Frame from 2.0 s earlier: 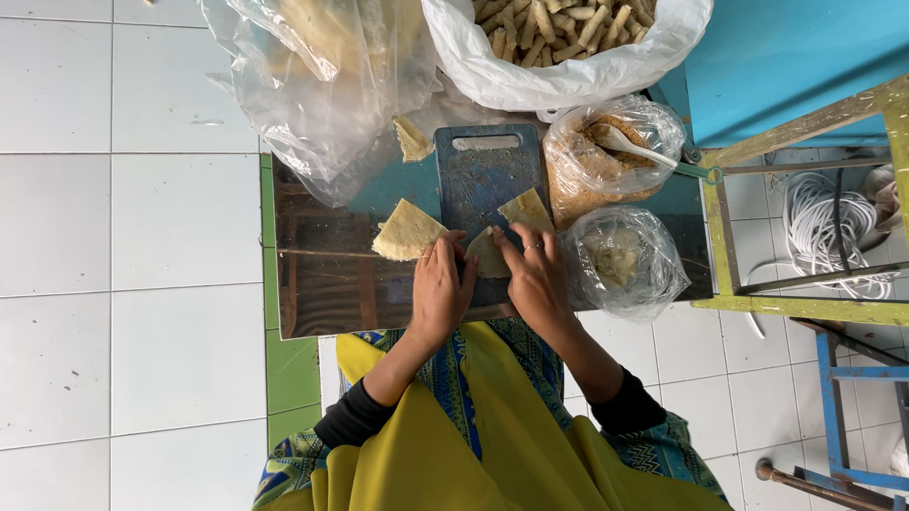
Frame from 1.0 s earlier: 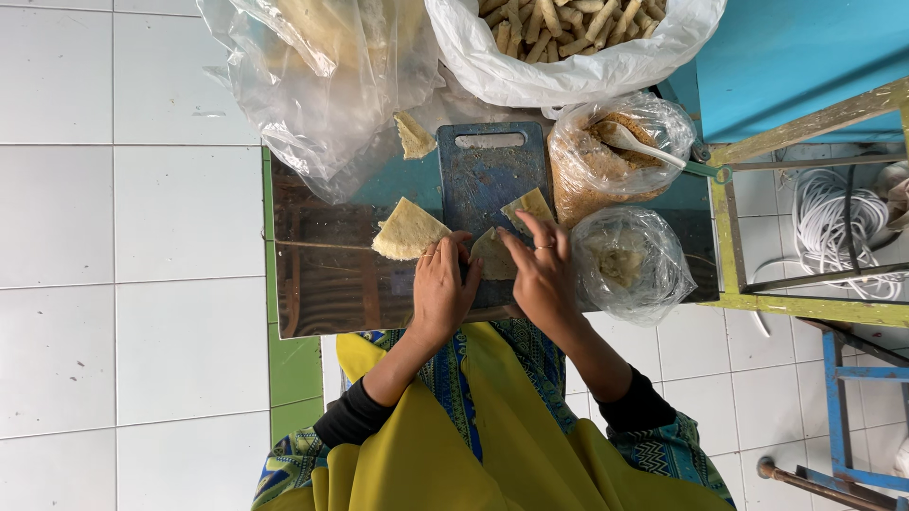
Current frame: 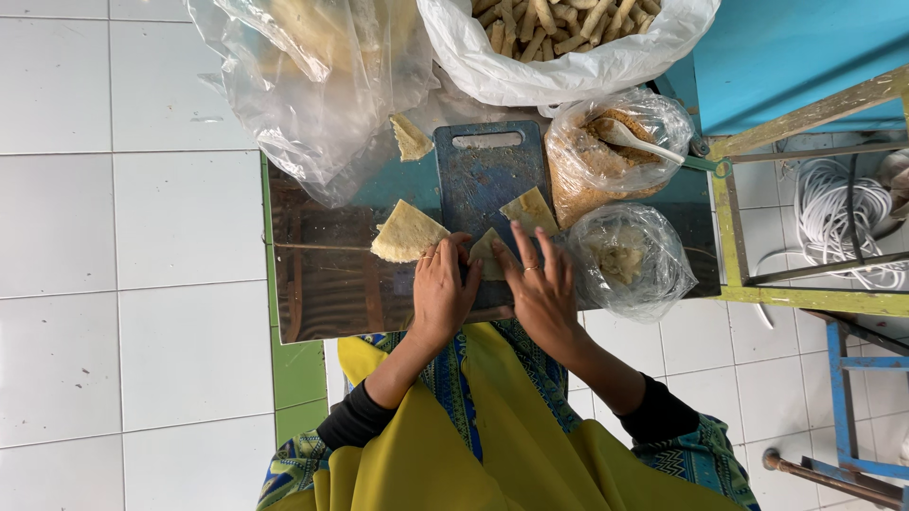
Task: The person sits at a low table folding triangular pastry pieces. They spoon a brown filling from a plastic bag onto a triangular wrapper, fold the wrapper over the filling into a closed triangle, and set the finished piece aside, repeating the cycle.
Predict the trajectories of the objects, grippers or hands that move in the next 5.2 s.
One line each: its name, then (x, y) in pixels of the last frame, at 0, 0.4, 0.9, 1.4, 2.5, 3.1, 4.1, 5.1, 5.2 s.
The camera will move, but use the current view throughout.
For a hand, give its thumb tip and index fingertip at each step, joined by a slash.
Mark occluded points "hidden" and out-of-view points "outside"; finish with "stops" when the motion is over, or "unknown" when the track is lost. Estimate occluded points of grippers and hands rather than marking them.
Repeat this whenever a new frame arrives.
white plastic spoon: (639, 143) (639, 143) (639, 143) (639, 143) (639, 143) (639, 143) (622, 144) (530, 237) (517, 247)
right hand: (509, 275)/(497, 243) (608, 286)/(585, 272) (629, 298)/(614, 274) (518, 266)/(496, 244) (521, 280)/(500, 251) (549, 265)/(533, 256) (642, 154)/(641, 149) (567, 247)/(559, 236) (552, 258)/(543, 245)

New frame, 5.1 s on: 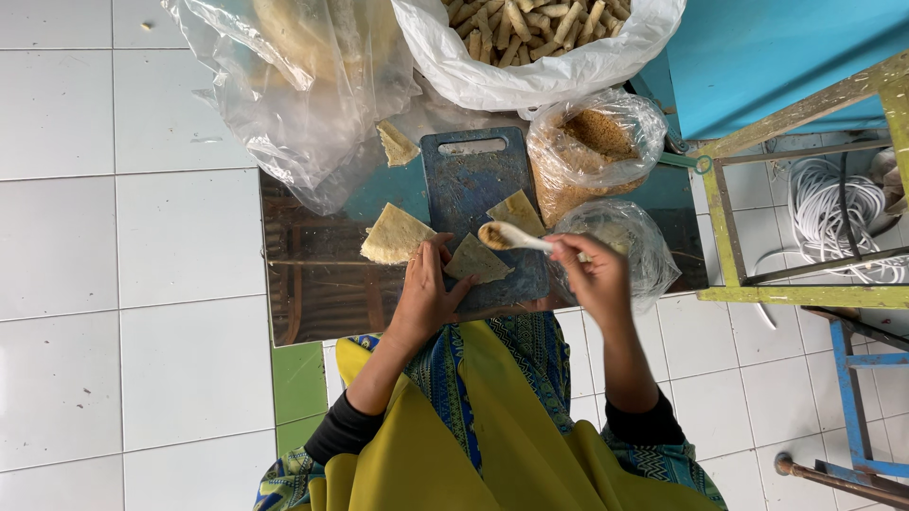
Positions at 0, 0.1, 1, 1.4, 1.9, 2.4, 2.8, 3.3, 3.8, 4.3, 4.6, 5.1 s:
white plastic spoon: (520, 238) (508, 249) (521, 250) (621, 140) stops
thin triangular pastry wrapper: (476, 261) (476, 261) (476, 261) (476, 261) (476, 261) (473, 257) (471, 255) (471, 256) (473, 254) (471, 249) (470, 248) (472, 239)
left hand: (474, 280)/(451, 235) (473, 280)/(451, 236) (465, 283)/(453, 242) (456, 277)/(451, 252) (454, 286)/(454, 255) (457, 275)/(461, 259) (457, 269)/(457, 246) (454, 272)/(458, 262) (461, 264)/(452, 262) (459, 255)/(453, 252) (450, 273)/(462, 248) (431, 264)/(455, 219)
right hand: (557, 248)/(549, 238) (543, 259)/(533, 247) (563, 264)/(560, 261) (631, 186)/(639, 165) (497, 267)/(506, 259) (487, 284)/(486, 265) (479, 270)/(480, 263) (485, 271)/(479, 260) (482, 261)/(491, 246) (484, 255)/(486, 248) (490, 277)/(481, 252) (500, 255)/(482, 218)

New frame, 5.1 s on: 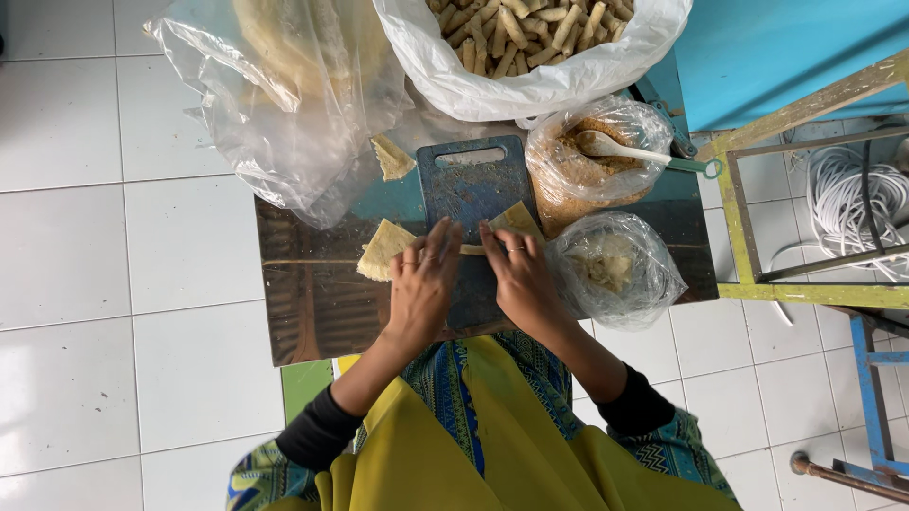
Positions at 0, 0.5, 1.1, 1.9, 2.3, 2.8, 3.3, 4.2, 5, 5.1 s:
thin triangular pastry wrapper: (473, 250) (553, 42) hidden hidden hidden hidden hidden hidden hidden hidden
thin triangular pastry wrapper: hidden hidden hidden (384, 239) (378, 241) (384, 247) (478, 222) (482, 259) (480, 281) (481, 283)
left hand: (432, 273)/(456, 228) (372, 259)/(359, 237) (381, 257)/(361, 235) (393, 255)/(376, 246) (392, 254)/(378, 254) (380, 263)/(377, 255) (379, 262)/(371, 244) (499, 251)/(478, 216) (487, 250)/(481, 242) (485, 256)/(479, 246)
right hand: (503, 261)/(484, 225) (572, 75)/(591, 52) (427, 271)/(420, 245) (414, 235)/(406, 235) (405, 243)/(400, 239) (416, 224)/(414, 223) (519, 208)/(515, 202) (528, 239)/(520, 224) (501, 254)/(500, 245) (502, 265)/(501, 254)

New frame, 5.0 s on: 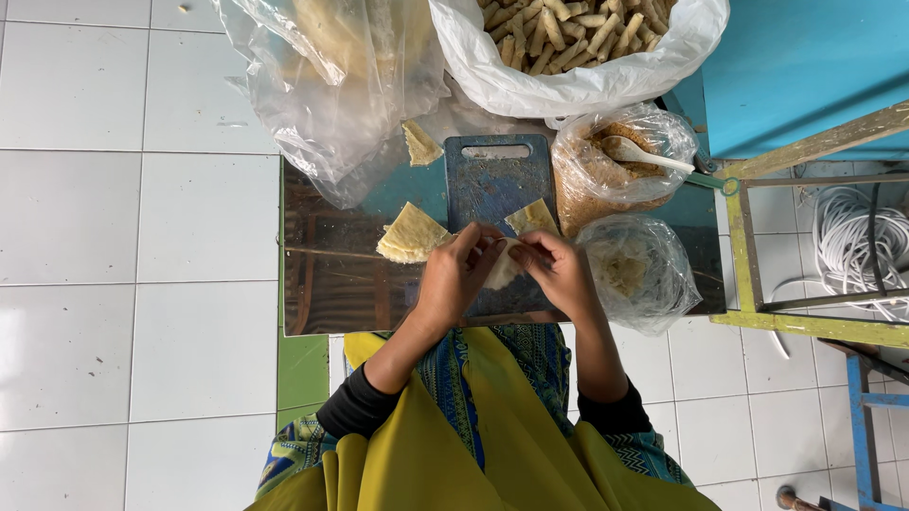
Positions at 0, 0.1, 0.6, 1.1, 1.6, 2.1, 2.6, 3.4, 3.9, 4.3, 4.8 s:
stained pastry wrapper piece: (533, 219) (533, 219) (527, 230) (505, 244) (496, 245) (476, 253) (446, 253) (487, 272) (495, 272) stops
small pastry scrap: hidden hidden hidden hidden hidden (509, 247) (414, 182) stops
left hand: (502, 246)/(496, 238) (498, 252)/(493, 242) (486, 252)/(485, 224) (506, 249)/(507, 237) (492, 249)/(496, 244) (476, 247)/(477, 243) (456, 257)/(455, 245) (469, 273)/(455, 268) (468, 276)/(457, 271) (467, 274)/(456, 271) (467, 274)/(453, 263)
right hand: (513, 253)/(513, 244) (513, 264)/(512, 253) (548, 219)/(536, 209) (520, 256)/(518, 243) (515, 253)/(511, 245) (523, 229)/(516, 223) (460, 210)/(446, 184) (503, 266)/(505, 246) (652, 300)/(646, 278) (632, 314)/(633, 280) (629, 315)/(627, 293)

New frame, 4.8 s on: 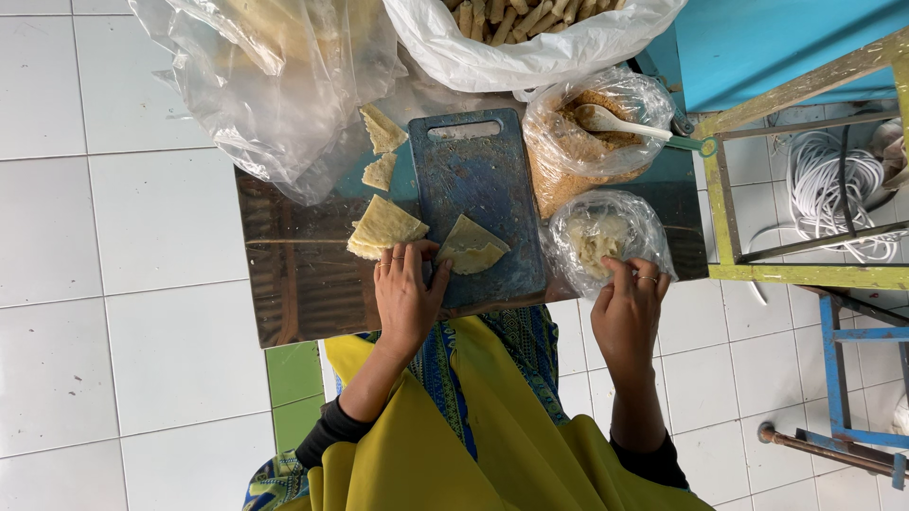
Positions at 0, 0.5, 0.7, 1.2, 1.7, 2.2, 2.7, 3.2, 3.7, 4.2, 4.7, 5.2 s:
right hand: (614, 285)/(611, 264) (499, 241)/(472, 227) (502, 243)/(471, 225) (523, 224)/(494, 222) (524, 215)/(470, 209) (515, 243)/(470, 245) (504, 240)/(498, 241) (506, 239)/(465, 228) (512, 236)/(474, 223) (497, 225)/(461, 219) (522, 218)/(491, 215) (650, 278)/(627, 250)

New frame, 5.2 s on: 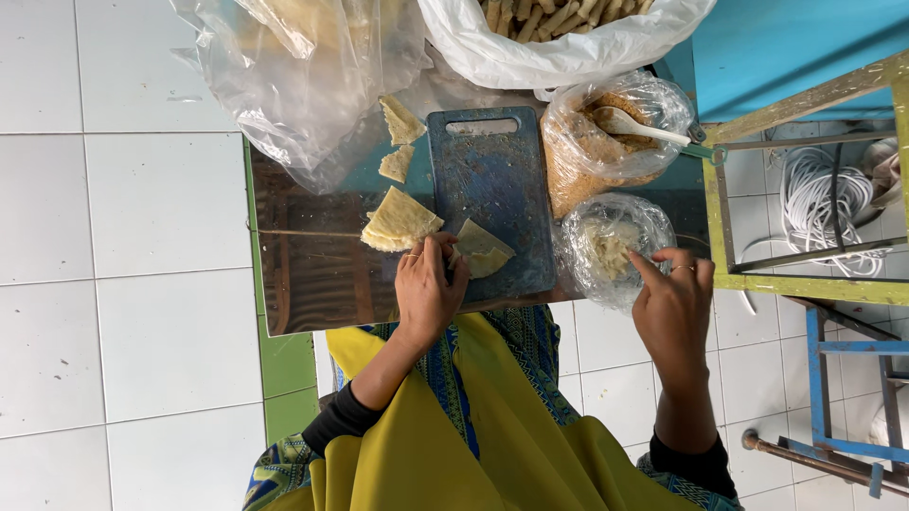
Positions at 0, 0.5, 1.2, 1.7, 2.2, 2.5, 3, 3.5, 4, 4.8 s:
white plastic spoon: (642, 129) (642, 129) (642, 129) (642, 129) (642, 129) (642, 129) (642, 129) (642, 129) (631, 128) (622, 134)
right hand: (653, 283)/(632, 254) (639, 288)/(617, 269) (619, 274)/(623, 265) (584, 257)/(586, 251) (511, 255)/(488, 248) (517, 250)/(476, 241) (544, 236)/(488, 219) (493, 293)/(488, 250) (636, 145)/(648, 125) (649, 150)/(646, 144)

